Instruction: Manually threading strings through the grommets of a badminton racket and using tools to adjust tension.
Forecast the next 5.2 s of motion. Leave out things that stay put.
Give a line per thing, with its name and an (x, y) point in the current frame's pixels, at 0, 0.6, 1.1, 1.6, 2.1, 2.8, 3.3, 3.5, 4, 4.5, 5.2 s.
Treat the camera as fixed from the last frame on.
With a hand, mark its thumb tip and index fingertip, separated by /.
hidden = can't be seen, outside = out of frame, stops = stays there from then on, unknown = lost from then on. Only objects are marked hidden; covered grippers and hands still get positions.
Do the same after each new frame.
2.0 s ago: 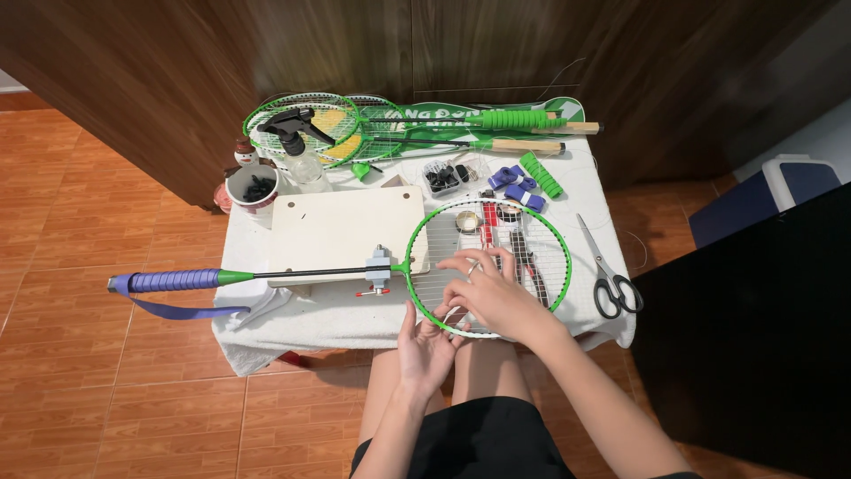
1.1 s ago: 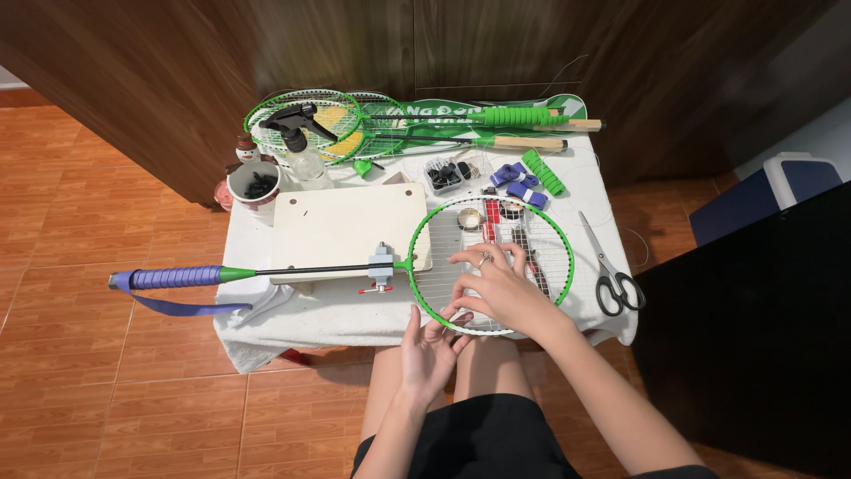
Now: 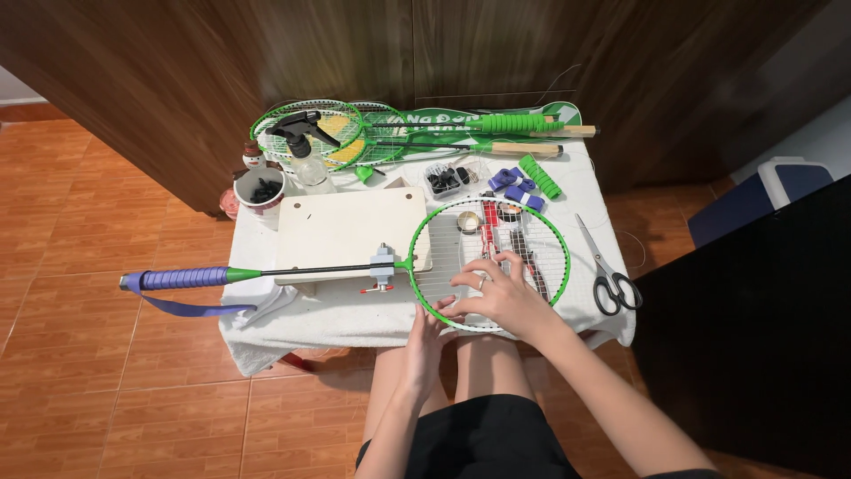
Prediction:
thin white racket string: (455, 314) (452, 317) (462, 323) (491, 353) (496, 339) (484, 304) (479, 302) (478, 301) (477, 302) (485, 319) (489, 338)
left hand: (416, 304)/(452, 300) (412, 300)/(445, 300) (444, 324)/(463, 326) (489, 327)/(508, 341) (498, 344)/(507, 362) (481, 337)/(479, 315) (465, 319)/(485, 320) (461, 317)/(485, 320) (462, 318)/(485, 321) (480, 329)/(492, 334) (486, 355)/(489, 364)
right hand: (472, 307)/(453, 311) (469, 312)/(445, 309) (472, 318)/(474, 314) (506, 358)/(509, 358) (501, 328)/(499, 331) (507, 295)/(494, 292) (505, 296)/(487, 291) (501, 294)/(485, 289) (500, 295)/(486, 289) (503, 311)/(493, 309) (499, 348)/(493, 347)

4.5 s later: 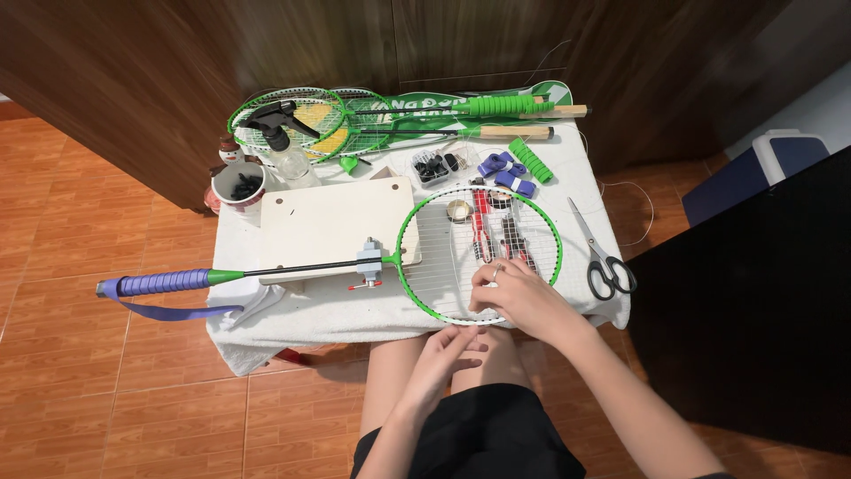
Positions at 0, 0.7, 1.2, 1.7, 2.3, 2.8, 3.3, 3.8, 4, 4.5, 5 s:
thin white racket string: (473, 317) (478, 337) (475, 351) (473, 363) (514, 378) (481, 393) (474, 377) (505, 361) (515, 344) (496, 371) (477, 343)
left hand: (469, 327)/(482, 331) (475, 354)/(479, 363) (451, 323)/(476, 335) (454, 327)/(473, 336) (455, 328)/(476, 343) (455, 329)/(470, 343) (459, 329)/(474, 330) (456, 333)/(477, 332) (458, 331)/(477, 329) (460, 332)/(481, 345) (485, 362)/(486, 370)
right hand: (492, 309)/(482, 307) (489, 346)/(483, 345) unknown

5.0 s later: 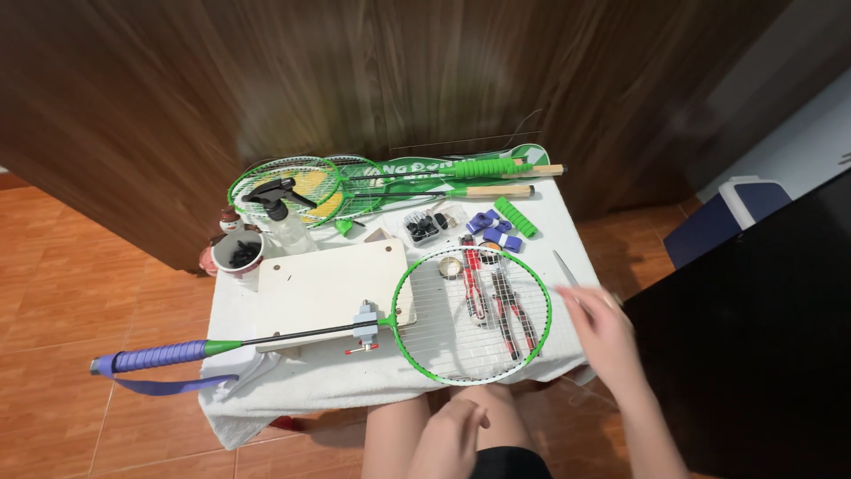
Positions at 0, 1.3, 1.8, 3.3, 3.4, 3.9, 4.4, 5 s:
thin white racket string: (472, 394) (460, 354) (458, 357) (454, 344) (454, 345) (454, 346) (453, 345) (464, 402)
left hand: (482, 413)/(483, 422) (428, 364)/(432, 386) (431, 367)/(432, 388) (429, 366)/(433, 389) (429, 365)/(433, 388) (431, 367)/(433, 388) (427, 378)/(434, 397) (422, 378)/(424, 404)
right hand: (566, 303)/(559, 288) (486, 329)/(471, 333) (482, 332)/(465, 336) (472, 274)/(452, 276) (473, 273)/(453, 275) (469, 257)/(454, 258) (453, 242)/(449, 247) (505, 328)/(483, 316)

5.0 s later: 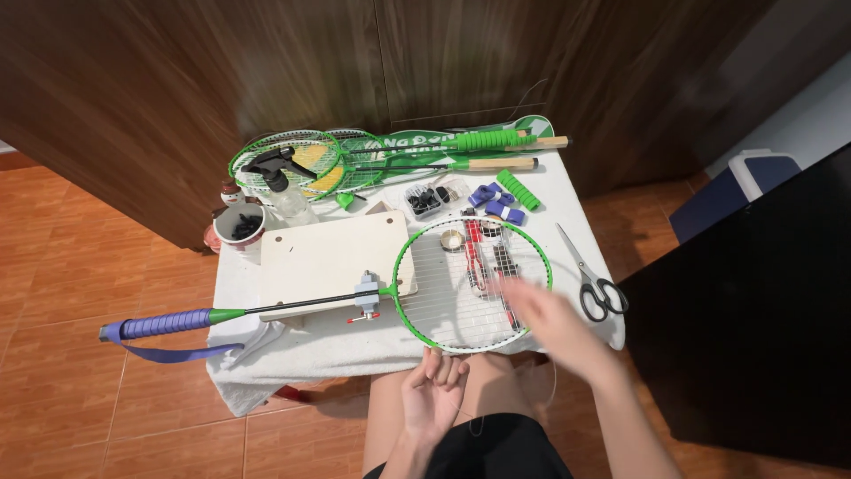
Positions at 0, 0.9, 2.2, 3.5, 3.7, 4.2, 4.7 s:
thin white racket string: (468, 373) (469, 371) (467, 367) (462, 359) (462, 359) (456, 359) (446, 377)
left hand: (427, 349)/(429, 373) (426, 345)/(429, 369) (431, 340)/(444, 354) (443, 344)/(464, 342) (444, 345)/(465, 344) (443, 356)/(457, 339) (431, 354)/(453, 341)
right hand: (510, 300)/(488, 288) (469, 375)/(475, 386) (466, 376)/(472, 385) (465, 363)/(477, 369) (466, 361)/(478, 358) (462, 358)/(459, 335) (462, 357)/(459, 336)

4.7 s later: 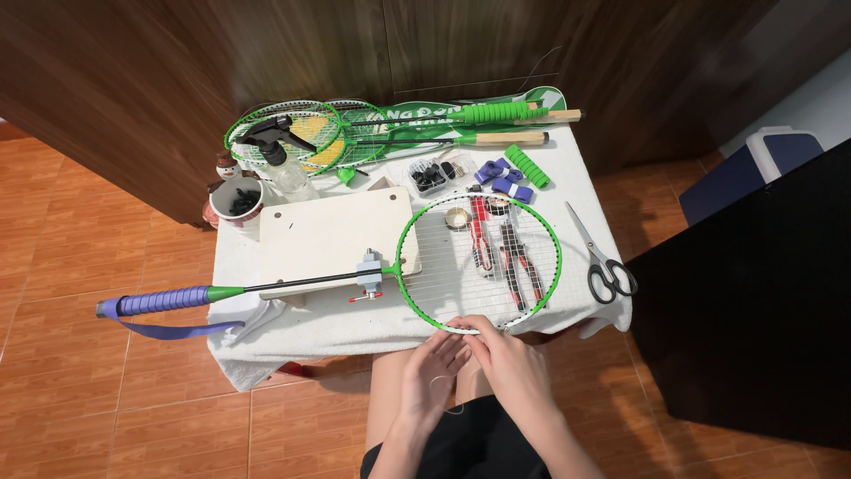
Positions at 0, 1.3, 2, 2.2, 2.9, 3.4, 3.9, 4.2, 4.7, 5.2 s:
thin white racket string: (449, 359) (463, 317) (463, 310) (463, 309) (459, 304) (451, 308) (449, 303) (452, 296) stops
left hand: (434, 336)/(457, 323) (437, 327)/(445, 304) (453, 312)/(458, 304) (455, 314)/(451, 305) (448, 307)/(453, 299) (429, 315)/(445, 302) (421, 313)/(442, 299) (426, 312)/(449, 296) (426, 313)/(444, 305) (430, 313)/(453, 292)
right hand: (466, 339)/(463, 318) (461, 298)/(463, 295) (456, 292)/(450, 276) (456, 291)/(450, 279) (450, 290)/(453, 282) (453, 306)/(454, 301) (447, 299)/(446, 291) (447, 288)/(451, 281) (449, 295)/(465, 272) (451, 294)/(456, 287)

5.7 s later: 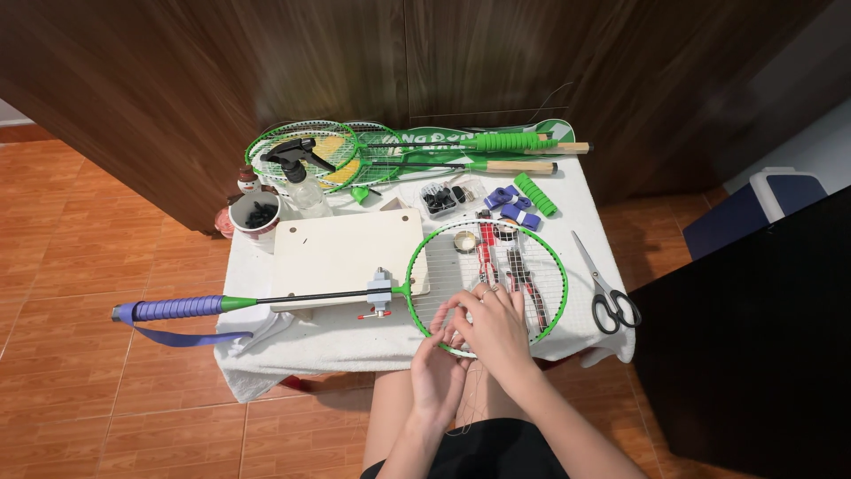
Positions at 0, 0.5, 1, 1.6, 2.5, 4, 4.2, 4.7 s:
thin white racket string: (456, 310) (454, 303) (458, 292) (456, 297) (457, 287) (456, 287) (455, 278) (457, 270)
left hand: (440, 331)/(453, 305) (430, 324)/(446, 299) (434, 315)/(456, 299) (438, 320)/(457, 301) (428, 313)/(448, 288) (406, 306)/(447, 284) (413, 300)/(451, 279) (412, 297)/(456, 281)
right hand: (458, 313)/(456, 304) (458, 306)/(456, 299) (455, 289)/(457, 286) (456, 300)/(461, 295) (456, 294)/(454, 289) (457, 291)/(454, 286) (458, 284)/(456, 277) (456, 270)/(458, 263)

